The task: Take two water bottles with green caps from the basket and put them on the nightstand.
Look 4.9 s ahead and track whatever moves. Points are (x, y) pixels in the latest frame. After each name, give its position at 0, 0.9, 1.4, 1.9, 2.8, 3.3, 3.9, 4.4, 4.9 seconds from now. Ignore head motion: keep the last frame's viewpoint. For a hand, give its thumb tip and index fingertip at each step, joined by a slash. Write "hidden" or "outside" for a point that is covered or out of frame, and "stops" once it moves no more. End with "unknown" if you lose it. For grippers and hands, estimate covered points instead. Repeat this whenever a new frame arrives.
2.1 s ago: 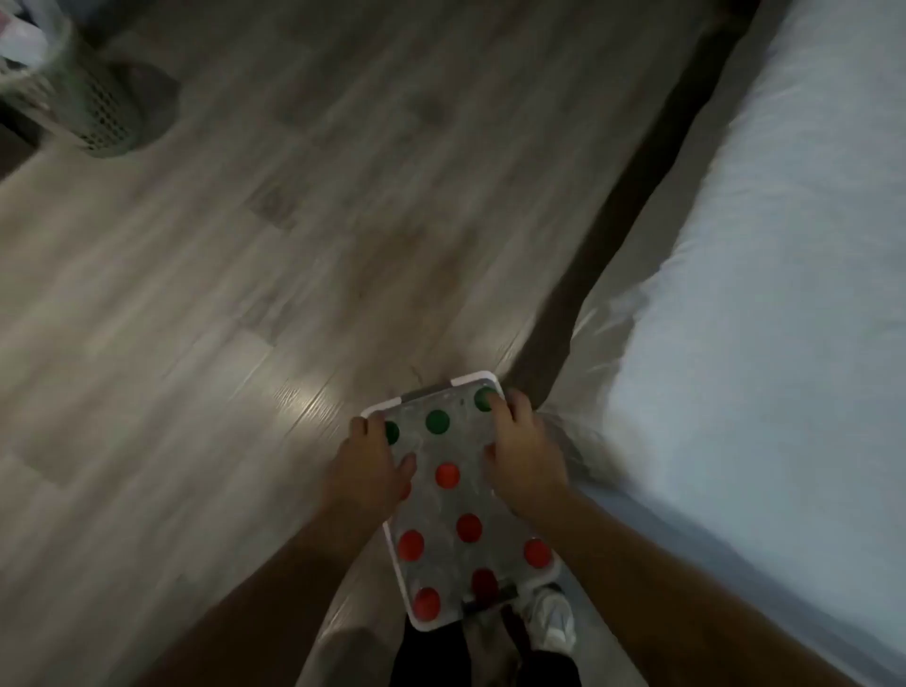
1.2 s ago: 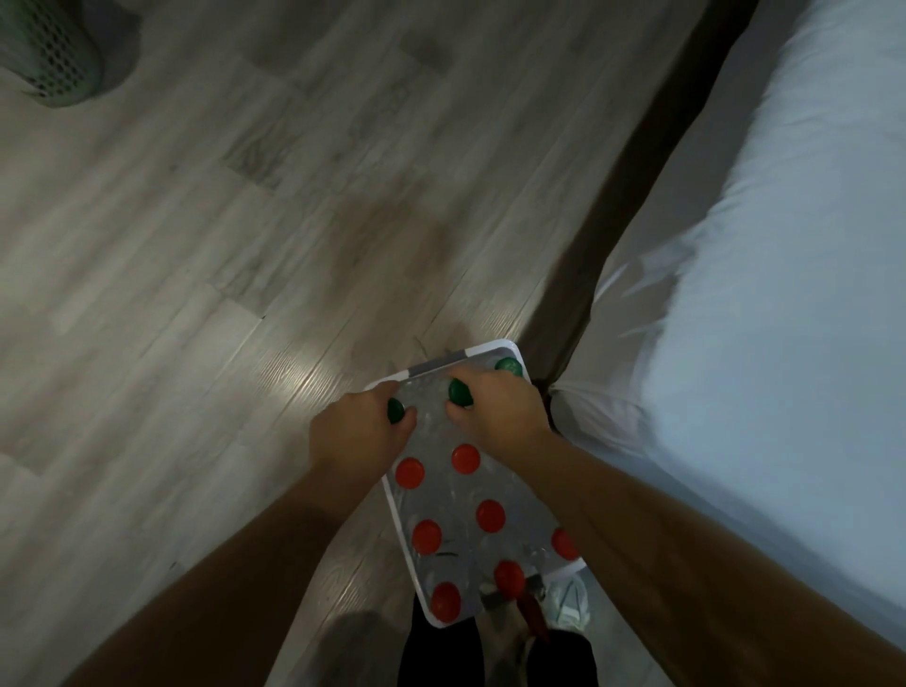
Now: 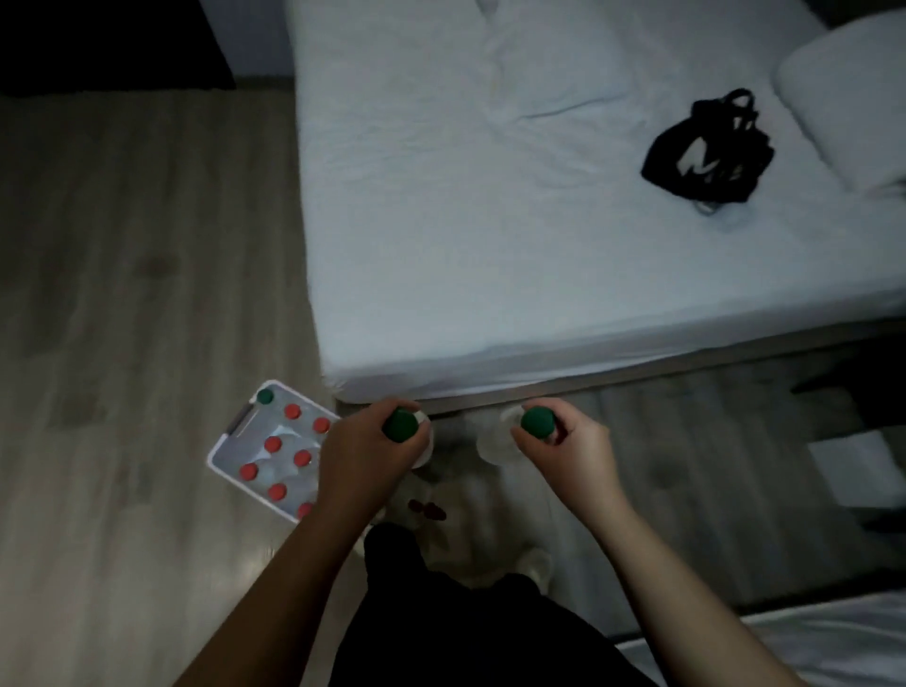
clear water bottle with green cap: (409, 433) (828, 412) outside outside outside outside outside outside outside
clear water bottle with green cap: (512, 432) outside outside outside outside outside outside outside outside
left hand: (426, 422)/(421, 408) (881, 408)/(884, 396) outside outside outside outside outside outside outside
right hand: (514, 436)/(522, 416) outside outside outside outside outside outside outside outside

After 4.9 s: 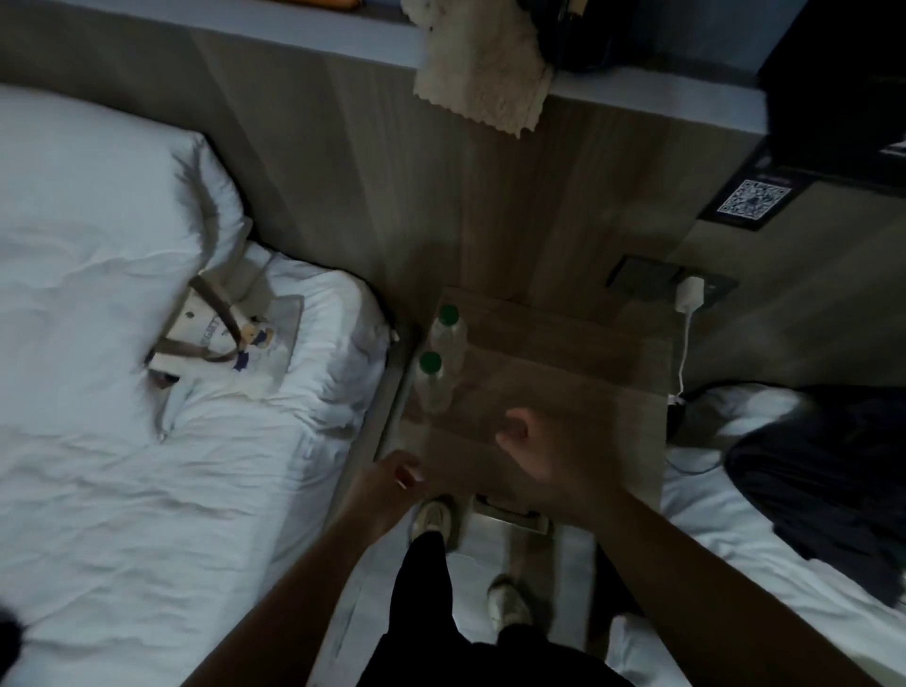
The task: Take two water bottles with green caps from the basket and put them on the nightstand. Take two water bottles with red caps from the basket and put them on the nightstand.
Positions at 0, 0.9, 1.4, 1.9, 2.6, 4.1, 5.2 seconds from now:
left hand: (429, 485)/(422, 469) outside outside unknown
right hand: (499, 433)/(507, 413) outside outside outside unknown

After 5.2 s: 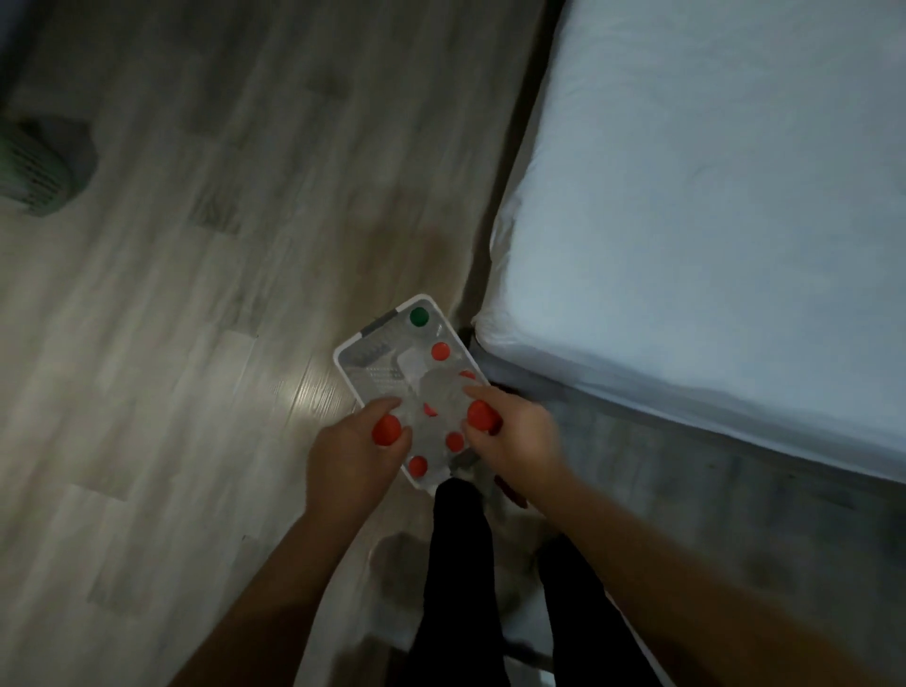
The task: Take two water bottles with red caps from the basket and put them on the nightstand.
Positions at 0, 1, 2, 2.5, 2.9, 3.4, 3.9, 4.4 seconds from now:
clear water bottle with red cap: (391, 429) outside outside outside outside outside outside outside
clear water bottle with red cap: (464, 405) outside outside outside outside outside outside outside
left hand: (411, 427)/(401, 397) outside outside outside outside outside outside outside
right hand: (462, 422)/(465, 387) outside outside outside outside outside outside outside

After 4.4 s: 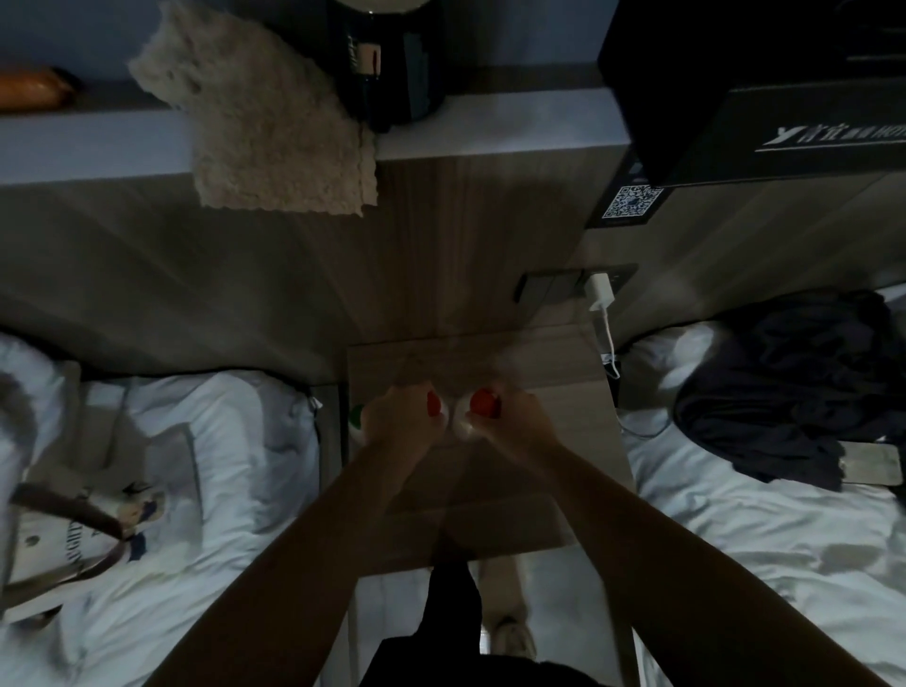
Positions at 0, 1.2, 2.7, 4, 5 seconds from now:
left hand: (444, 407)/(432, 400) (439, 420)/(395, 390) outside unknown
right hand: (463, 416)/(477, 402) (489, 444)/(488, 422) outside unknown

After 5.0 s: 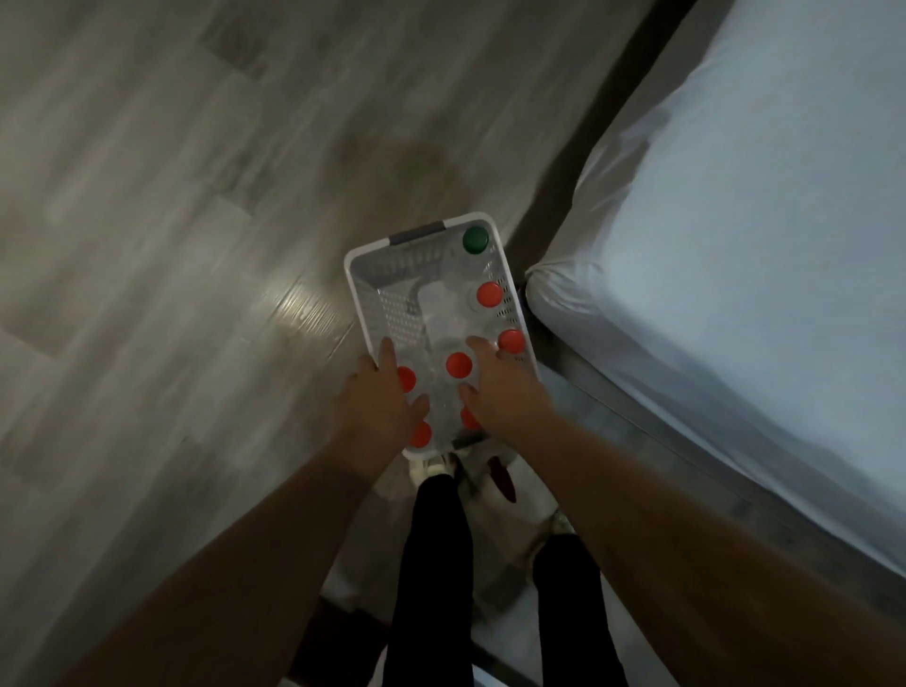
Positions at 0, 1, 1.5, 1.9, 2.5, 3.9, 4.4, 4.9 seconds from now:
clear water bottle with red cap: (406, 381) (403, 372) (452, 510) outside outside outside outside outside
clear water bottle with red cap: (457, 367) (454, 371) (612, 548) outside outside outside outside outside
left hand: (427, 389)/(386, 332) (422, 358)/(414, 335) (501, 525)/(482, 450) outside outside outside outside outside
right hand: (458, 379)/(465, 339) (441, 362)/(445, 339) (635, 616)/(635, 515) outside outside outside outside outside

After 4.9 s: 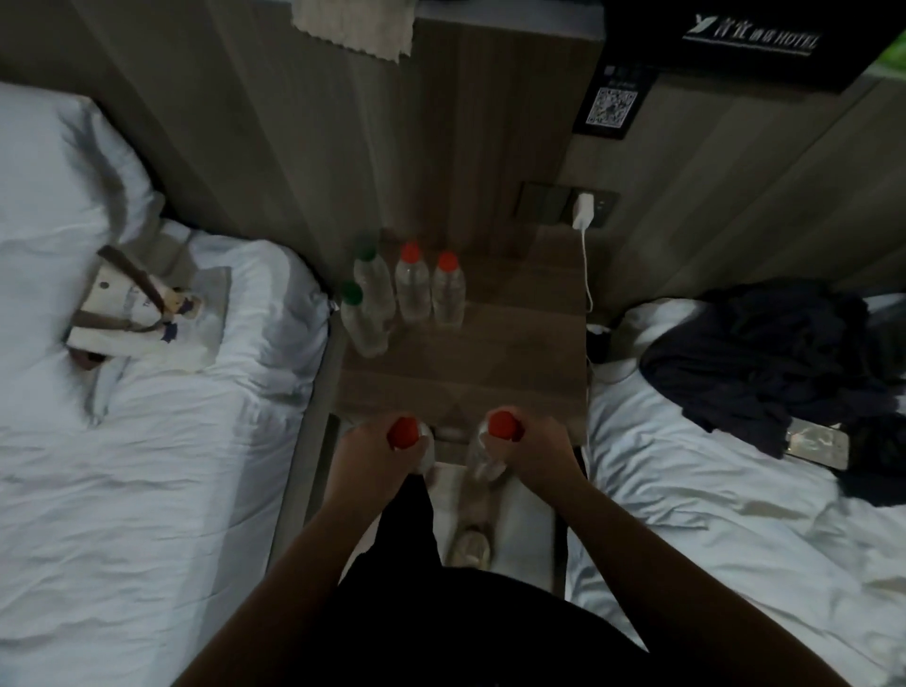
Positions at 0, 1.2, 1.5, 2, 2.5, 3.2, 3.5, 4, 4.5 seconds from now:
clear water bottle with red cap: (413, 445) (409, 317) (410, 318) (407, 319) (407, 319) (407, 319) hidden hidden hidden
clear water bottle with red cap: (491, 445) (444, 319) (444, 326) (443, 327) (443, 327) (443, 327) hidden hidden hidden
left hand: (425, 438)/(416, 434) (414, 292)/(415, 291) (416, 293)/(417, 292) (400, 323)/(388, 296) (398, 536)/(386, 524) outside outside outside outside
right hand: (484, 435)/(487, 420) (423, 289)/(429, 284) (428, 299)/(432, 294) (455, 340)/(465, 337) (499, 492)/(494, 480) outside outside outside outside

